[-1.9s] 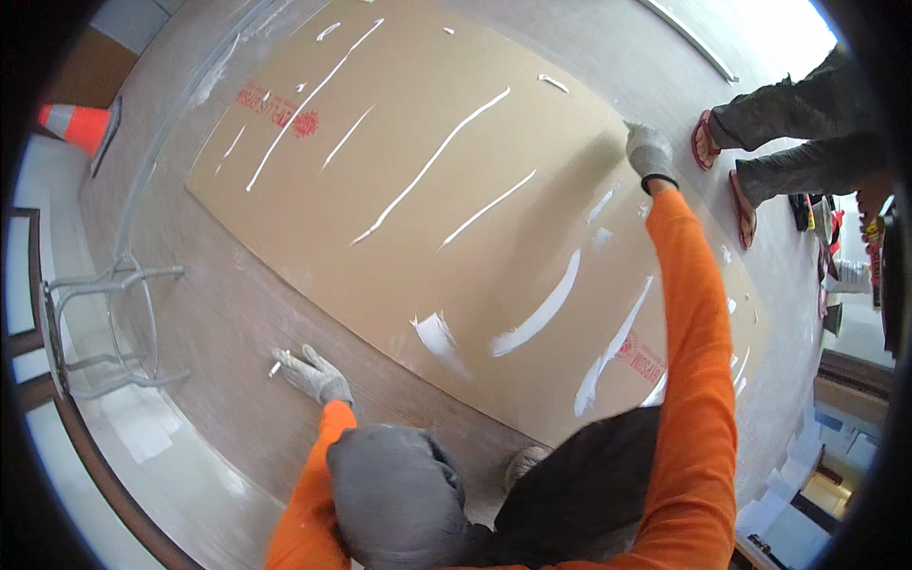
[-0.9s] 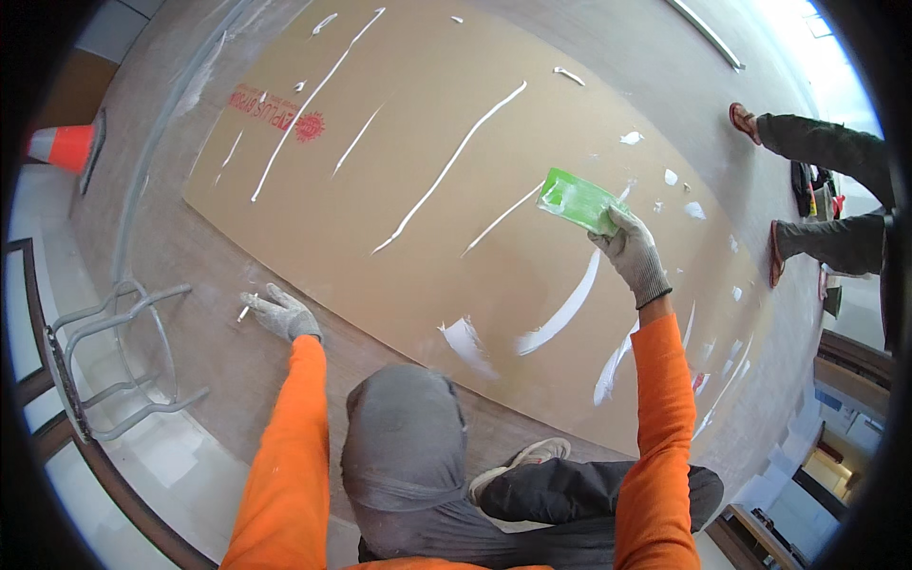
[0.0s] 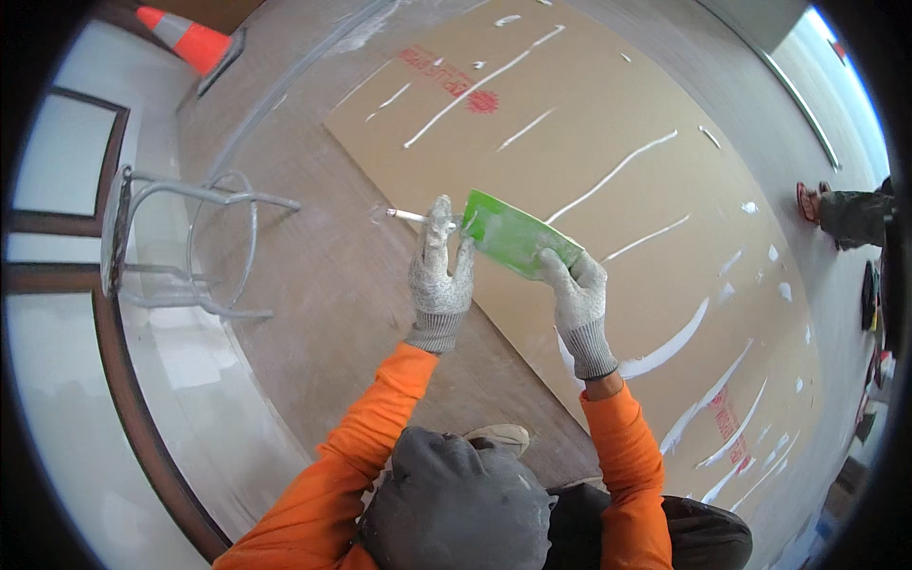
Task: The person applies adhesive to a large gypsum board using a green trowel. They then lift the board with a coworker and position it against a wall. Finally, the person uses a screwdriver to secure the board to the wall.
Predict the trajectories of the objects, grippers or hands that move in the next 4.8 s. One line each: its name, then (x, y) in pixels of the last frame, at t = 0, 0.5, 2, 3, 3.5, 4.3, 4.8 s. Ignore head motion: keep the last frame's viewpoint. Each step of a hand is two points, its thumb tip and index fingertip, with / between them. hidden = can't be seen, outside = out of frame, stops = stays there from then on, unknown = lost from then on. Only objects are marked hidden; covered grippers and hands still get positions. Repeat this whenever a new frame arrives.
green plastic trowel: (516, 238) (519, 233) (625, 230) (545, 244) (669, 207) (710, 168) (665, 137)
cigarette: (408, 215) (376, 242) hidden (312, 268) (297, 185) (316, 185) (321, 181)
left hand: (469, 245)/(443, 203) (435, 263)/(409, 228) (281, 319)/(265, 289) (354, 284)/(331, 255) (327, 172)/(301, 170) (346, 166)/(321, 174) (348, 165)/(323, 171)
right hand: (545, 253)/(537, 243) (556, 252)/(545, 242) (650, 250)/(643, 236) (548, 269)/(549, 254) (677, 220)/(676, 218) (713, 184)/(710, 170) (671, 154)/(672, 138)

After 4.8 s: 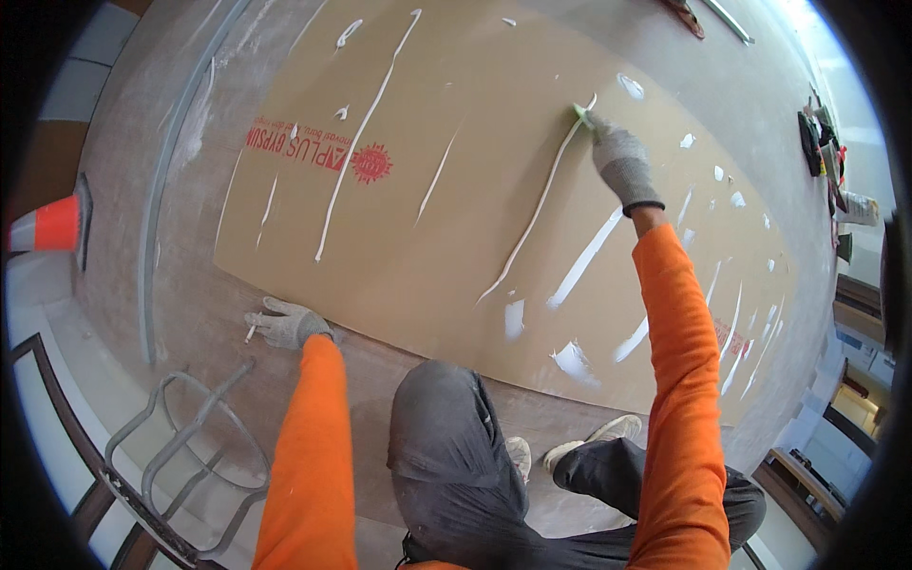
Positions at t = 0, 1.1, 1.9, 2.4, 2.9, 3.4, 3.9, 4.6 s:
green plastic trowel: (584, 117) (586, 127) (514, 101) (427, 267) (491, 55) (435, 8) (325, 245) (408, 307)
right hand: (597, 137)/(592, 115) (600, 147)/(594, 134) (512, 122)/(510, 113) (456, 290)/(430, 262) (496, 75)/(490, 60) (437, 1)/outside (351, 276)/(337, 250) (455, 332)/(428, 321)

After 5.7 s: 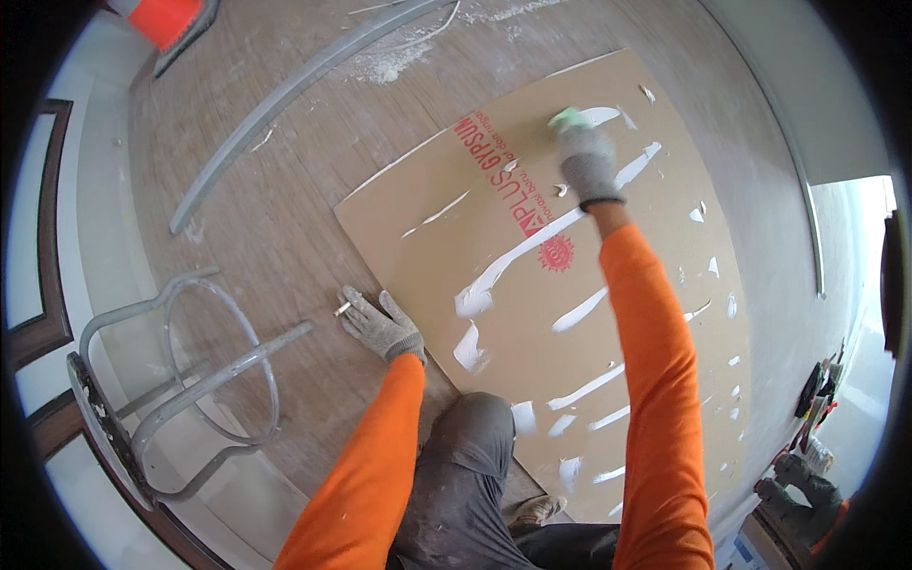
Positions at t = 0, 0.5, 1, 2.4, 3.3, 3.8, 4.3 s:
green plastic trowel: (569, 124) (393, 250) (442, 274) (694, 201) (681, 224) (617, 344) (482, 355)
right hand: (565, 142)/(566, 125) (415, 283)/(398, 254) (475, 290)/(464, 273) (707, 223)/(696, 208) (692, 254)/(676, 237) (644, 353)/(635, 336) (494, 397)/(489, 373)

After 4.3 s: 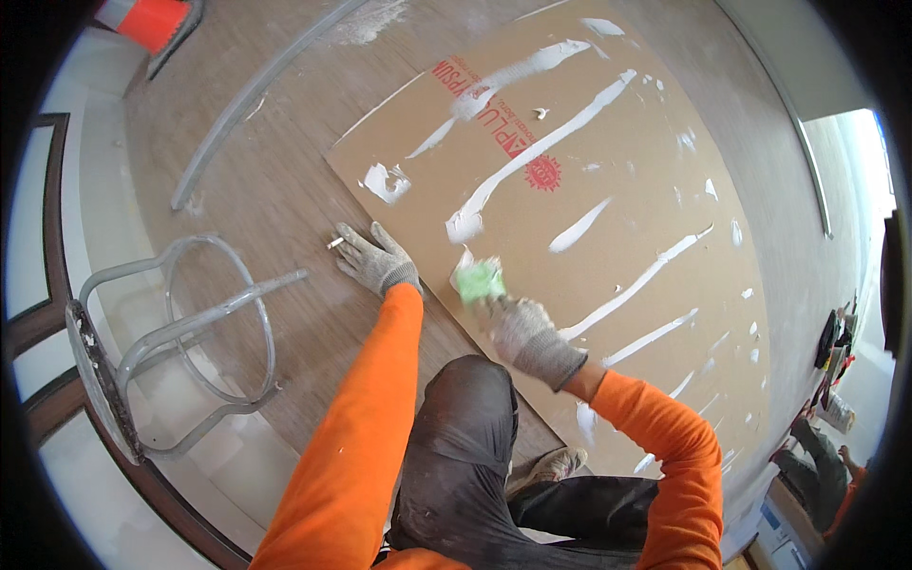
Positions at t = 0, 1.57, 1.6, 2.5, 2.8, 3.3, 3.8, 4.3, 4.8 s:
green plastic trowel: (479, 282) (637, 363) (629, 364) hidden hidden (645, 559) (669, 471) (648, 466) (652, 461)
cigarette: (336, 242) (311, 236) (309, 231) hidden hidden outside outside outside outside
left hand: (377, 223)/(339, 224) (351, 210)/(317, 214) (347, 209)/(313, 214) unknown
right hand: (496, 327)/(488, 302) (617, 389)/(637, 375) (603, 387)/(625, 374) unknown

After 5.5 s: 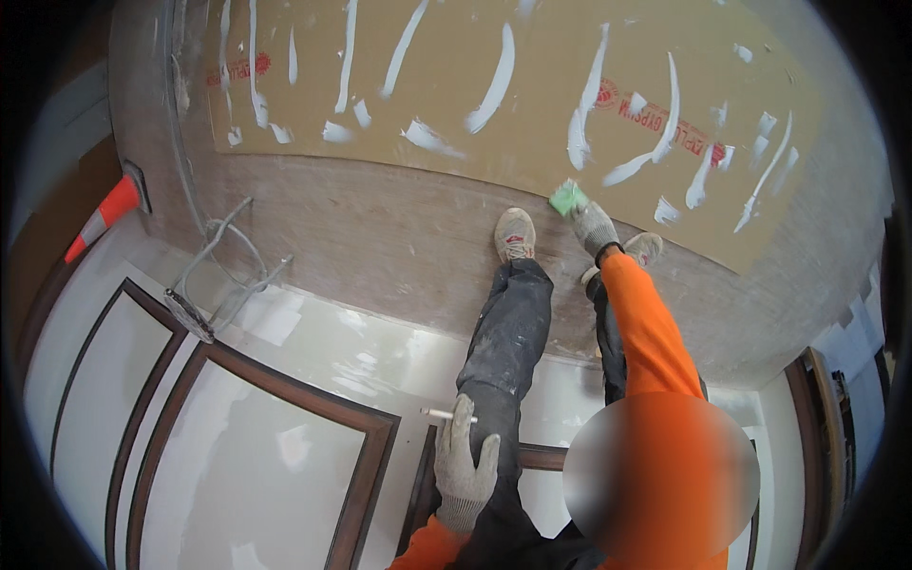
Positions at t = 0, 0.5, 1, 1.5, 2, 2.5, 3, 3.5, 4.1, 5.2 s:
green plastic trowel: (569, 199) (617, 301) (696, 373) (770, 429) (819, 422) hidden hidden hidden hidden hidden
cigarette: (445, 415) (461, 440) outside hidden hidden hidden hidden hidden hidden hidden
left hand: (494, 436)/(463, 400) (516, 465)/(487, 425) outside unknown
right hand: (578, 223)/(571, 209) (688, 425)/(679, 393) outside unknown

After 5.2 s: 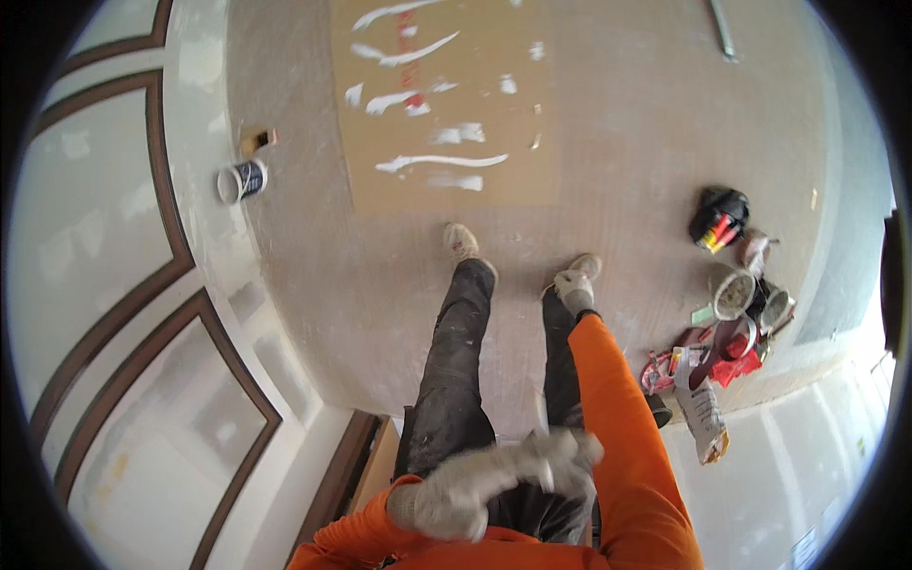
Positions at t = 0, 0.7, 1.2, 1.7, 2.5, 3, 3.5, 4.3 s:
cigarette: (540, 413) (642, 501) stops
large brown gypsum board: (445, 64) (403, 126) (422, 142) (372, 79) (479, 52) (463, 55) (436, 16) (465, 33)
left hand: (480, 525)/(575, 442) (384, 222)/(403, 219) (363, 208)/(361, 213) (381, 219)/(376, 222) (455, 226)/(458, 218) (534, 119)/(539, 112) (512, 74)/(513, 64) (543, 113)/(546, 101)
right hand: (559, 273)/(560, 276) (548, 215)/(555, 210) (546, 194)/(567, 191) (538, 193)/(552, 189) (595, 254)/(600, 252) (624, 271)/(636, 275) (693, 298)/(696, 309) (703, 321)/(703, 323)

